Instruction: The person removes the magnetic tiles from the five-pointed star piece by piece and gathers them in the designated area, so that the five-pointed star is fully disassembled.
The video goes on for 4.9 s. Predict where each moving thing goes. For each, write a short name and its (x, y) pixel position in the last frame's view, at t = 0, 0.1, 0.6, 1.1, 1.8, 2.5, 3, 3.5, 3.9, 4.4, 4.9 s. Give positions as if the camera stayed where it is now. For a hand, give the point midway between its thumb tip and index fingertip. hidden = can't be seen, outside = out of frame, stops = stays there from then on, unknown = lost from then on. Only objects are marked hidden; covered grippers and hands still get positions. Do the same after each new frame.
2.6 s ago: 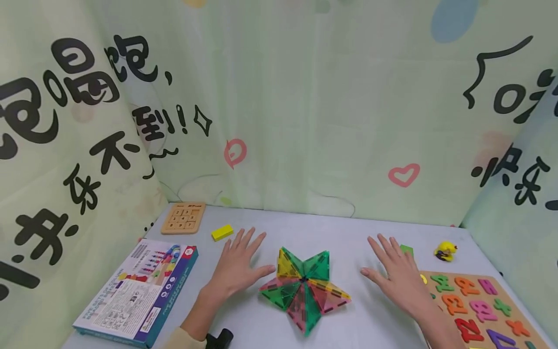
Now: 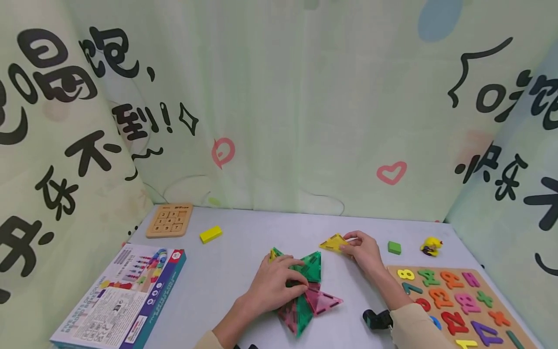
pink triangular magnetic tile: (325, 302) (325, 302) (325, 302) (325, 302) (324, 306) (331, 299) (345, 270) (338, 264) (335, 263) (342, 266) (342, 266)
right hand: (348, 240) (346, 239) (345, 238) (338, 270) (332, 294) (341, 286) (357, 258) (351, 255) (343, 262) (326, 279) (328, 275)

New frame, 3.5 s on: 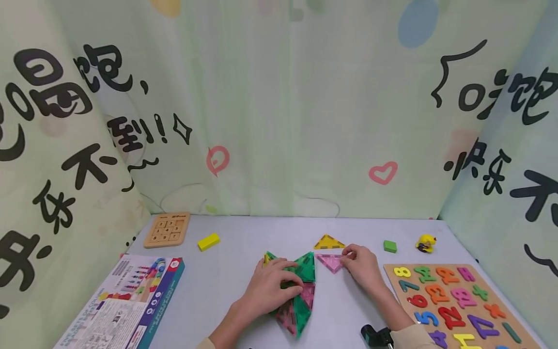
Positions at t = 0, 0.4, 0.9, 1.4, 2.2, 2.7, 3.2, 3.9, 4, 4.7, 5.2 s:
pink equilateral magnetic tile: (308, 294) (308, 294) (308, 294) (308, 292) (309, 297) (331, 289) (329, 291) (329, 295) stops
green triangular magnetic tile: (304, 262) (304, 262) (304, 262) (304, 262) (304, 262) (304, 262) (304, 262) (304, 262) (304, 262) (292, 267) (290, 268)
left hand: (310, 286) (310, 285) (310, 285) (311, 284) (310, 285) (306, 285) (303, 289) (302, 290) (302, 289) (302, 267) (303, 268)
right hand: (347, 255) (340, 262) (324, 279) (325, 276) (322, 281) (343, 278) (328, 268) (312, 264) stops

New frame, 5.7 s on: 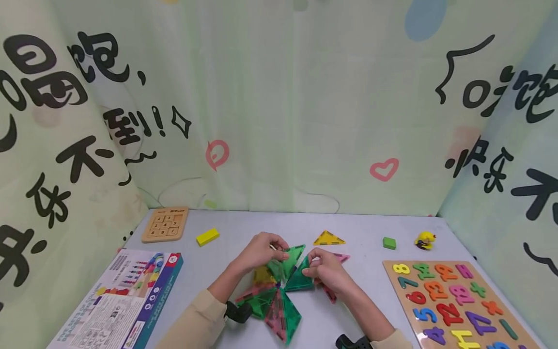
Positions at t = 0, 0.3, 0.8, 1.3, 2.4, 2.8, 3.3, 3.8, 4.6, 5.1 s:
green triangular magnetic tile: (287, 261) (282, 239) stops
green triangular magnetic tile: (301, 279) (301, 279) (302, 280) (299, 278) (297, 271) (294, 270) (287, 252) stops
green triangular magnetic tile: (269, 261) (269, 261) (269, 261) (269, 261) hidden hidden hidden hidden (259, 282) (260, 284)
left hand: (296, 251) (289, 232) (294, 228) (300, 262) (290, 281) (287, 278) (290, 285) (288, 285) (275, 282) (263, 273)
right hand: (312, 264) (311, 266) (312, 267) (312, 265) (313, 260) (312, 259) (303, 243) (304, 252) (295, 283) (276, 286)

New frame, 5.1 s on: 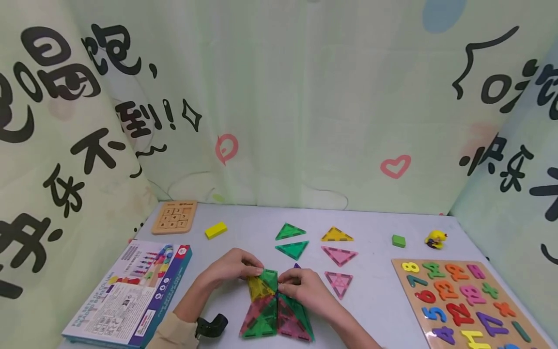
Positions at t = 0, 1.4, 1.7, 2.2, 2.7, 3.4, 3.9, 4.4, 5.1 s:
green triangular magnetic tile: (269, 279) (259, 235) stops
yellow triangular magnetic tile: (259, 288) (259, 288) (259, 288) (263, 292) (257, 261) (260, 256) stops
left hand: (271, 267) (259, 230) (260, 234) (270, 275) (259, 253) (270, 276) (266, 263) (271, 285) (276, 299)
right hand: (284, 281) (278, 292) (280, 293) (279, 290) (283, 286) (281, 281) (284, 276) (283, 291) (278, 299)

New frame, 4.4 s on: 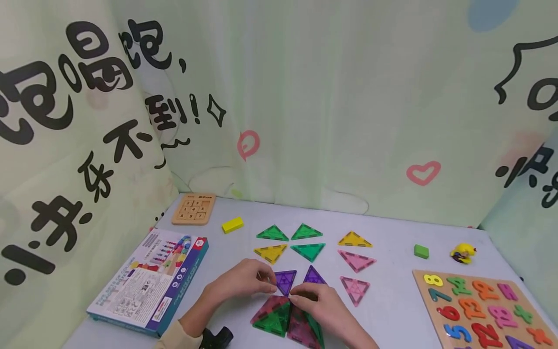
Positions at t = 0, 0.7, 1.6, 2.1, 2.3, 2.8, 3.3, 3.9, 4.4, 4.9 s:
pink triangular magnetic tile: (269, 306) (269, 309) (251, 260) (233, 249) (227, 252) stops
green triangular magnetic tile: (276, 322) (276, 322) (276, 322) (276, 322) (276, 322) (274, 320) (239, 275) stops
purple triangular magnetic tile: hidden hidden (279, 308) (279, 308) (279, 308) (279, 308) (279, 308) (279, 308) (278, 318) (254, 305)
left hand: (284, 285) (290, 300) (267, 263) (251, 249) (275, 288) (281, 307) (252, 266) (280, 287) (281, 302) (261, 295)
right hand: (297, 292) (291, 300) (289, 302) (291, 300) (292, 297) (290, 301) (288, 304) (287, 303) (290, 304) (299, 311)

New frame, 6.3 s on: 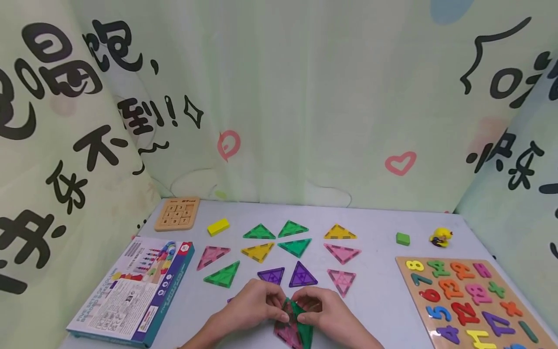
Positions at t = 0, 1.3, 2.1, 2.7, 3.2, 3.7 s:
green triangular magnetic tile: (303, 325) (383, 269) (381, 265) stops
pink triangular magnetic tile: (287, 330) (291, 329) (293, 332) (303, 330) (366, 282) (372, 285)
green equilateral magnetic tile: hidden (295, 312) (287, 312) (285, 318) (291, 319) (291, 319)
right hand: (300, 306) (378, 255) (305, 327) (312, 320) (373, 272) (378, 273)

